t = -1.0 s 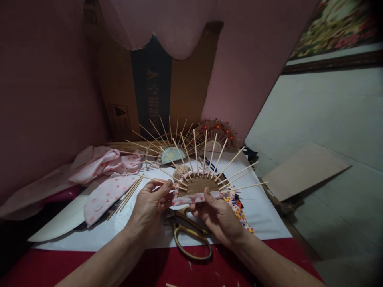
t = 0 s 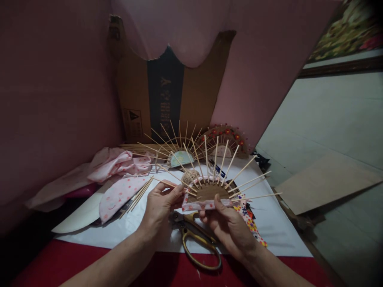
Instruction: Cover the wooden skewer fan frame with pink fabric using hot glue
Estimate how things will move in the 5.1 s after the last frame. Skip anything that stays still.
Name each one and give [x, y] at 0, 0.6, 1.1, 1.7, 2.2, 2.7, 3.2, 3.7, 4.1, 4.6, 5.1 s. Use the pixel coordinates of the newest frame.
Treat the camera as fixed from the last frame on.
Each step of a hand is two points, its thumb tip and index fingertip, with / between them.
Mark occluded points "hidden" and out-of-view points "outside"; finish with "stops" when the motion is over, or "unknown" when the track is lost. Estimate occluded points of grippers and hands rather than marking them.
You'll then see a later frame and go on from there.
skewer fan frame with pink fabric trim: [211, 188] [212, 188] [212, 188] [212, 189] [213, 188] [213, 188] [213, 188] [213, 188] [214, 187] [214, 187] [219, 183]
left hand: [187, 185]/[177, 190] [187, 185]/[178, 188] [188, 186]/[178, 188] [188, 185]/[179, 188] [188, 186]/[178, 188] [189, 187]/[179, 188] [189, 187]/[179, 188] [187, 184]/[180, 185] [190, 185]/[186, 186] [188, 186]/[183, 188] [201, 197]/[196, 201]
right hand: [218, 195]/[204, 205] [217, 195]/[206, 204] [217, 193]/[208, 204] [219, 193]/[210, 205] [219, 192]/[212, 205] [219, 192]/[213, 206] [219, 192]/[214, 205] [218, 192]/[211, 205] [219, 191]/[209, 202] [219, 192]/[209, 204] [225, 188]/[215, 197]

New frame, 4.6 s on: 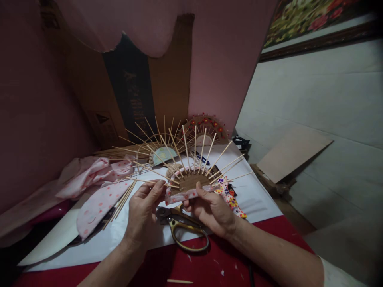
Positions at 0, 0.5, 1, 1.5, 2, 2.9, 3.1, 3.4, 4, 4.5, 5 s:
skewer fan frame with pink fabric trim: [192, 178] [197, 173] [194, 176] [188, 173] [187, 174] [181, 173] [181, 174] [180, 174] [179, 175] stops
left hand: [165, 182]/[162, 185] [180, 191]/[178, 195] [181, 192]/[183, 195] [178, 188]/[180, 189] [180, 190]/[182, 191] [176, 188]/[178, 189] [176, 186]/[178, 188] [177, 189]/[177, 188] [176, 188]/[177, 190] [172, 187]/[177, 192] [171, 187]/[172, 187]
right hand: [197, 182]/[190, 195] [202, 177]/[194, 187] [201, 179]/[185, 195] [194, 182]/[186, 188] [193, 185]/[183, 189] [191, 190]/[179, 192] [195, 184]/[186, 192] [192, 186]/[186, 194] [190, 188]/[183, 197] [188, 191]/[180, 200] [186, 191]/[179, 198]

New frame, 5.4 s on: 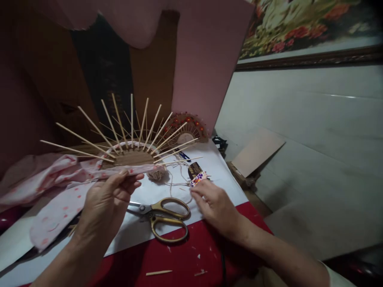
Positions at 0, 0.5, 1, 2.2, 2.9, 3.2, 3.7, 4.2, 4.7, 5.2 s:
skewer fan frame with pink fabric trim: [133, 155] [137, 157] [151, 164] [155, 161] stops
floral hot glue gun: [200, 182] [205, 182] [212, 188] [166, 176] [165, 177] [165, 176] [165, 178] [164, 177] [168, 177] [168, 179]
left hand: [129, 173]/[129, 171] [136, 173]/[135, 174] [148, 179]/[152, 182] [159, 187]/[163, 191] stops
right hand: [193, 194]/[188, 197] [208, 186]/[210, 177] [211, 210]/[207, 208] [161, 193]/[175, 212] [158, 195]/[177, 217] [161, 193]/[174, 216] [160, 195]/[177, 219] [158, 194]/[172, 216] [164, 194]/[182, 216] [162, 194]/[181, 216]

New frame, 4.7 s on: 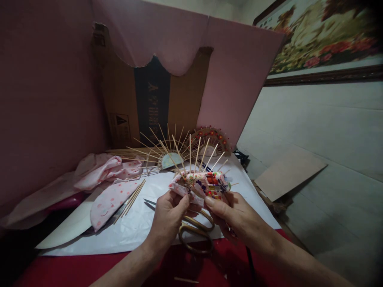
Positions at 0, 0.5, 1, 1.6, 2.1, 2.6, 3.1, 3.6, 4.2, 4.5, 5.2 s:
skewer fan frame with pink fabric trim: [191, 169] [192, 170] [191, 169] [191, 170] [185, 177] [175, 166] [190, 172] [208, 165] [209, 174] [207, 174] [212, 172]
floral hot glue gun: [209, 183] [210, 184] [210, 182] [209, 181] [261, 165] [228, 199] [239, 211] stops
wooden skewer: hidden hidden hidden hidden hidden hidden hidden hidden hidden [140, 185] [168, 178]
left hand: [196, 194]/[196, 196] [195, 193]/[194, 196] [196, 194]/[195, 196] [196, 193]/[195, 195] [186, 187]/[184, 191] [175, 179]/[173, 181] [184, 185]/[187, 184] [170, 189]/[171, 187] [132, 192]/[136, 192] [133, 193]/[136, 194] [169, 173]/[165, 176]
right hand: [203, 197]/[219, 221] [203, 197]/[218, 221] [204, 197]/[219, 222] [206, 194]/[214, 215] [256, 176]/[242, 177] [234, 206]/[233, 204] [196, 197]/[190, 196] [209, 175]/[212, 180] [211, 183]/[213, 187] [210, 183]/[211, 187] [209, 183]/[208, 185]

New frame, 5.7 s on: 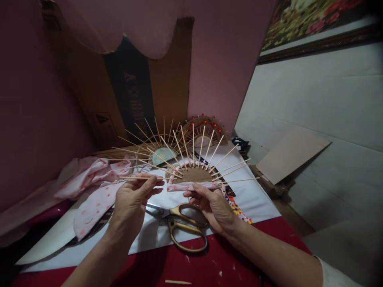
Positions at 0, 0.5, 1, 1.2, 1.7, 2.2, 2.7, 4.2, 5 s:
wooden skewer: [144, 178] [148, 181] [150, 180] [150, 181] [149, 181] [151, 182] [151, 185] [150, 183] hidden
left hand: [158, 176]/[153, 178] [159, 178]/[153, 181] [158, 177]/[155, 180] [159, 178]/[157, 182] [159, 177]/[155, 181] [158, 179]/[157, 182] [158, 179]/[156, 184] [160, 179]/[157, 181] [176, 190]/[174, 188]

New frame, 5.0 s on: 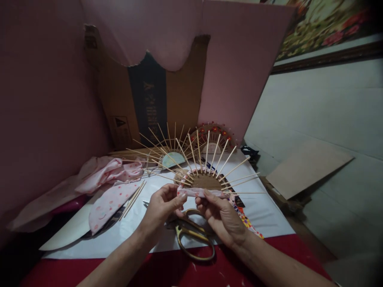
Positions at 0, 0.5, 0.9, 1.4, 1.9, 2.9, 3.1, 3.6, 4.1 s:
skewer fan frame with pink fabric trim: [205, 179] [201, 182] [199, 181] [189, 176] [187, 175] [171, 175] [175, 179] [182, 182] [184, 185]
left hand: [188, 193]/[185, 192] [192, 196]/[195, 203] [191, 196]/[194, 201] [187, 192]/[188, 196] [187, 190]/[187, 194] [182, 189]/[181, 193] [185, 191]/[186, 198] [190, 195]/[196, 206] [192, 196]/[196, 208]
right hand: [204, 191]/[203, 194] [203, 195]/[199, 202] [205, 192]/[199, 203] [200, 199]/[197, 196] [205, 190]/[202, 197] [242, 162]/[233, 162] [243, 165]/[238, 160] [221, 182]/[214, 178] [217, 185]/[208, 186]

